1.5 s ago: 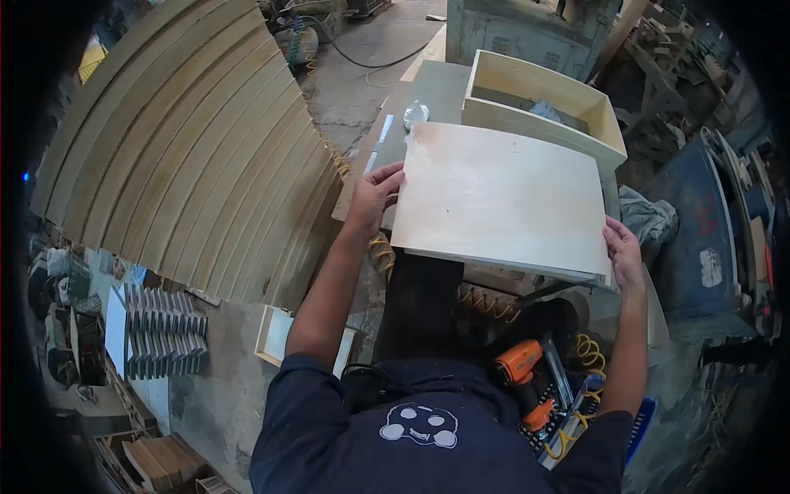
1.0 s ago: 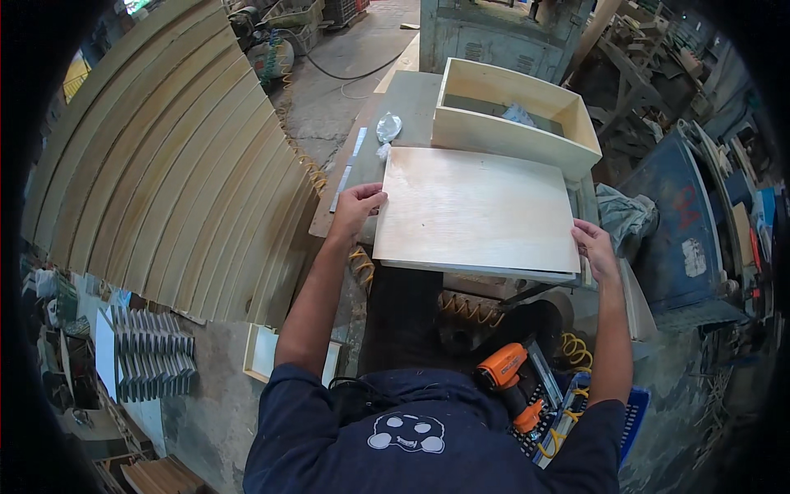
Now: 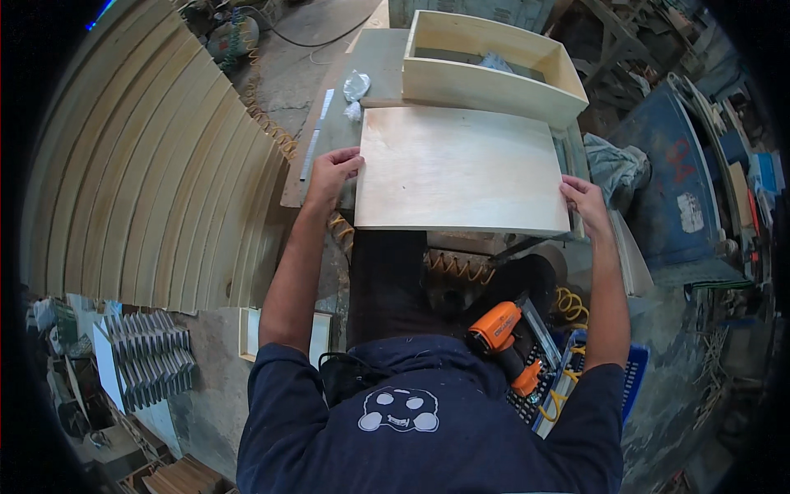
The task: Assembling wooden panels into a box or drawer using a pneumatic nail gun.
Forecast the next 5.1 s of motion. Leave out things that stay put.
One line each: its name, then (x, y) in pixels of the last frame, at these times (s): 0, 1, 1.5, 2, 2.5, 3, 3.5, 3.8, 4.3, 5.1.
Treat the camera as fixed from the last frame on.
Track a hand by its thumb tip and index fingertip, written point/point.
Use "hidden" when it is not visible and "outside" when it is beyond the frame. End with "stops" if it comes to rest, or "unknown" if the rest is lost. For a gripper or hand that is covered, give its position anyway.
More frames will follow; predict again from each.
left hand: (361, 158)/(361, 150) (377, 156)/(375, 147) (428, 167)/(427, 131) (465, 196)/(464, 153) (465, 209)/(466, 171) (463, 237)/(475, 201) (462, 238)/(473, 203) unknown
right hand: (562, 185)/(558, 179) (572, 190)/(570, 184) (540, 187)/(551, 156) (498, 210)/(505, 170) (497, 211)/(504, 171) (497, 210)/(504, 171) (493, 190)/(497, 154) (474, 157)/(480, 127) (473, 146)/(488, 121) (471, 140)/(487, 116)

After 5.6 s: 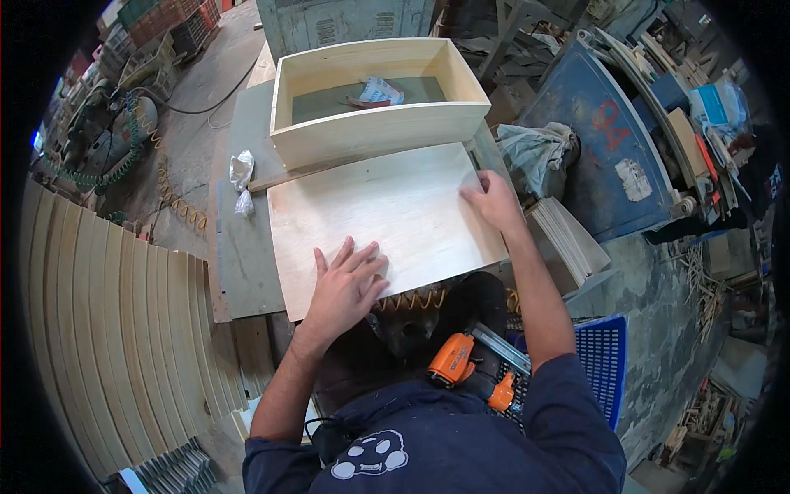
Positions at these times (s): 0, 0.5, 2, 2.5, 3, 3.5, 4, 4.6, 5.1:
left hand: (381, 292)/(380, 259) (291, 250)/(285, 237) (342, 256)/(326, 218) (336, 259)/(327, 223) (363, 261)/(349, 220) (372, 258)/(352, 221) (375, 260)/(356, 223) (312, 212)/(305, 202) (299, 204)/(292, 198)
right hand: (463, 190)/(478, 173) (484, 203)/(489, 203) (474, 233)/(469, 205) (413, 285)/(398, 271) (410, 291)/(396, 270) (301, 208)/(291, 206) (319, 213)/(304, 198) (474, 184)/(486, 176) (482, 178)/(485, 175)

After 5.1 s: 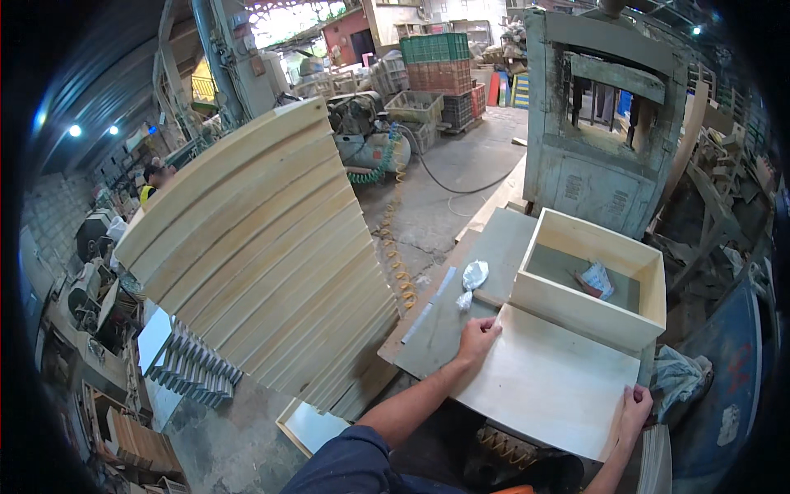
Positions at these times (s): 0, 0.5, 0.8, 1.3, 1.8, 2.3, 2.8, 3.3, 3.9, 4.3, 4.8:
left hand: (500, 328)/(497, 320) (499, 332)/(495, 325) (489, 322)/(488, 323) (544, 451)/(573, 420) (539, 446)/(571, 420) (537, 442)/(569, 417) (535, 440)/(569, 418) unknown
right hand: (629, 388)/(632, 387) (629, 394)/(632, 392) (626, 384)/(626, 386) (624, 389)/(630, 391) (614, 417)/(626, 411) (585, 460)/(613, 446) (594, 465)/(607, 458) (596, 466)/(602, 463) (633, 420)/(637, 411) (628, 361)/(629, 358) (632, 364)/(631, 360)

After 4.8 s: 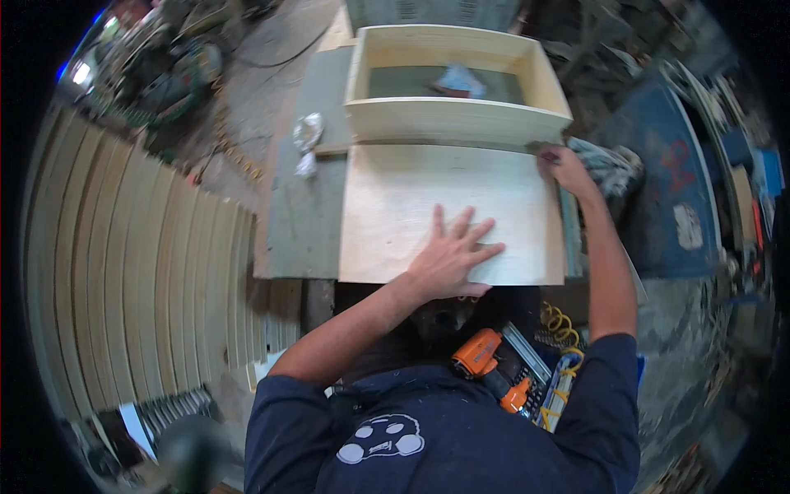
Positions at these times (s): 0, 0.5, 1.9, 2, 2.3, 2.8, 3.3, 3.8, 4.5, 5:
thin plywood panel: (453, 212) (439, 209) (411, 220) (411, 220) (411, 220) (379, 228) (405, 221) (414, 208) (437, 209) (455, 216)
left hand: (483, 290)/(502, 245) (490, 288)/(506, 247) (361, 283)/(355, 271) (362, 283)/(355, 271) (366, 285)/(360, 273) (371, 281)/(337, 236) (373, 316)/(331, 254) (335, 214)/(336, 215) (382, 167)/(371, 150) (437, 241)/(439, 192)
right hand: (542, 163)/(538, 159) (454, 214)/(443, 182) (473, 219)/(456, 188) stops

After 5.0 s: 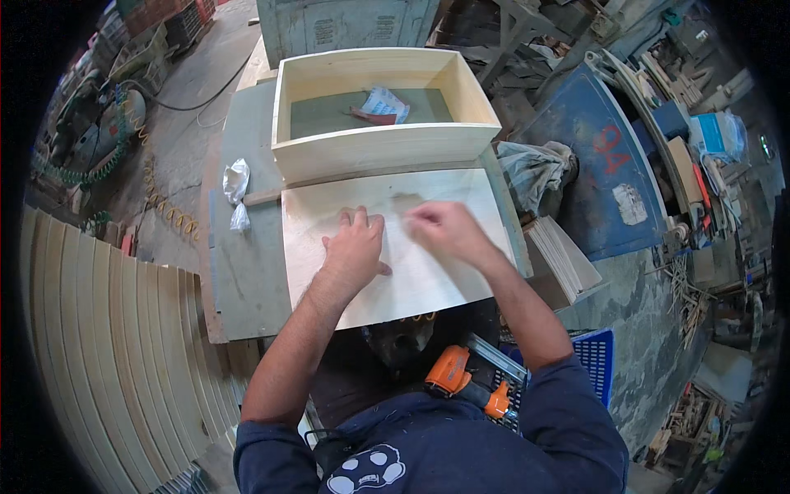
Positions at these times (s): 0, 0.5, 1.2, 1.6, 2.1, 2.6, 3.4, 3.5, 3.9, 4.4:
left hand: (385, 273)/(378, 223) (385, 272)/(376, 222) (389, 248)/(383, 222) (395, 265)/(380, 217) (394, 266)/(383, 219) (394, 272)/(386, 227) (375, 267)/(374, 214) (375, 267)/(372, 214) (365, 261)/(370, 205) (354, 258)/(366, 211)
right hand: (427, 222)/(424, 214) (488, 189)/(488, 189) (500, 187)/(500, 188) (499, 187)/(500, 184) (326, 183)/(325, 178) (321, 191)/(319, 182) (514, 294)/(517, 277) (513, 292)/(514, 278) (504, 313)/(508, 290) (482, 411)/(490, 360)

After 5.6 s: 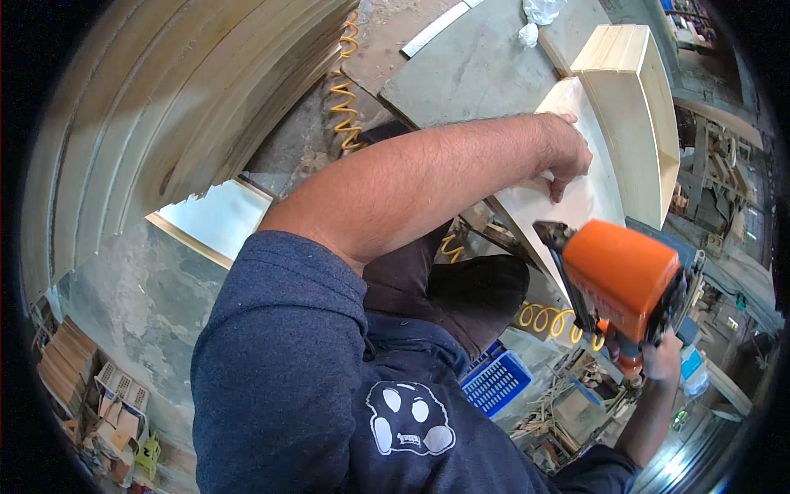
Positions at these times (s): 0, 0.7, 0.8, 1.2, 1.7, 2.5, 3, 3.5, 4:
thin plywood panel: (574, 185) (577, 163) (572, 158) (573, 158) (574, 157) (574, 196) (562, 201) (564, 204) (571, 214)
orange pneumatic nail gun: (617, 284) (600, 236) (593, 232) (595, 234) (592, 236) (615, 313) (608, 300) stops
left hand: (550, 201)/(576, 176) (555, 178)/(577, 174) (555, 176)/(578, 171) unknown
right hand: (638, 329)/(625, 311) (640, 276)/(612, 255) (636, 275)/(608, 255) (637, 276)/(605, 258) (634, 275)/(604, 260) (640, 334)/(614, 337) (633, 324)/(603, 324) stops

